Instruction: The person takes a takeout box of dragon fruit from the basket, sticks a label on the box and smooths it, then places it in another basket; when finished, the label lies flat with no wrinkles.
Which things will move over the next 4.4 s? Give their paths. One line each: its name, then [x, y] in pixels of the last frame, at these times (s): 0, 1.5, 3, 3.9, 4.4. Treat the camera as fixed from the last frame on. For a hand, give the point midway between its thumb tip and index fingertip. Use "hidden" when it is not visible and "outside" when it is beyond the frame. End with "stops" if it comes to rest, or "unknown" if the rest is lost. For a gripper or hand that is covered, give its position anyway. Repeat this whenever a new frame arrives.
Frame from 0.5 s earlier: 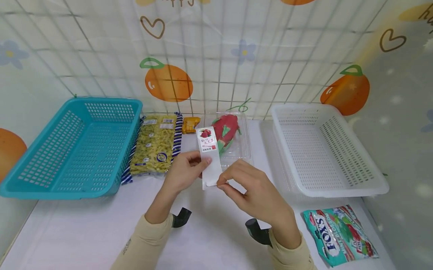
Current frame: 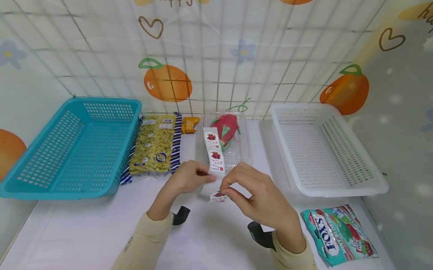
dragon fruit label sticker: [219, 197] [222, 186] [218, 179] [220, 165] [223, 148]
white backing strip with labels: [214, 160] [220, 207] [224, 204] stops
left hand: [213, 179] [215, 198] [209, 174] [211, 162] [215, 144]
right hand: [220, 189] [223, 180] [222, 179] [224, 165] [228, 148]

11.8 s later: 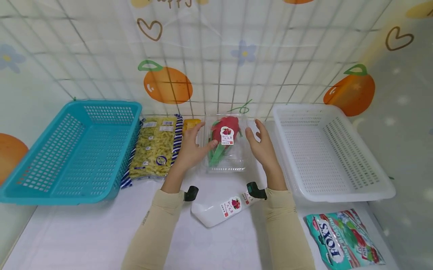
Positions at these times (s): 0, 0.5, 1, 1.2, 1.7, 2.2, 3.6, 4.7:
left hand: [208, 132] [206, 141] [208, 148] [209, 150] [210, 150] [211, 149] [206, 141] [205, 140]
right hand: [249, 123] [257, 133] [252, 137] [248, 138] [243, 141] [243, 142] [244, 140] [245, 139]

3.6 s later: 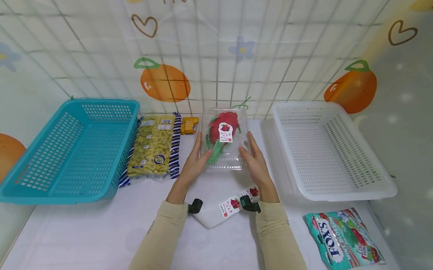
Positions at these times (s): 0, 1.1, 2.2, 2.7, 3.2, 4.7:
dragon fruit label sticker: [226, 133] [227, 132] [228, 128] [230, 128] [234, 128] [266, 120]
left hand: [204, 139] [204, 139] [204, 137] [205, 137] [209, 137] [240, 130]
right hand: [243, 139] [244, 137] [247, 135] [250, 134] [255, 133] [288, 126]

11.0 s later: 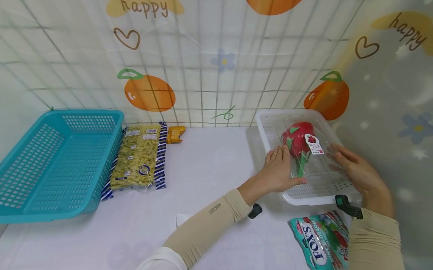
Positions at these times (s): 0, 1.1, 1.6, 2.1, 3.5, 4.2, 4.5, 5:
dragon fruit label sticker: [314, 144] [312, 148] [310, 149] [309, 149] stops
left hand: [294, 163] [293, 165] [291, 166] [291, 167] [291, 171] stops

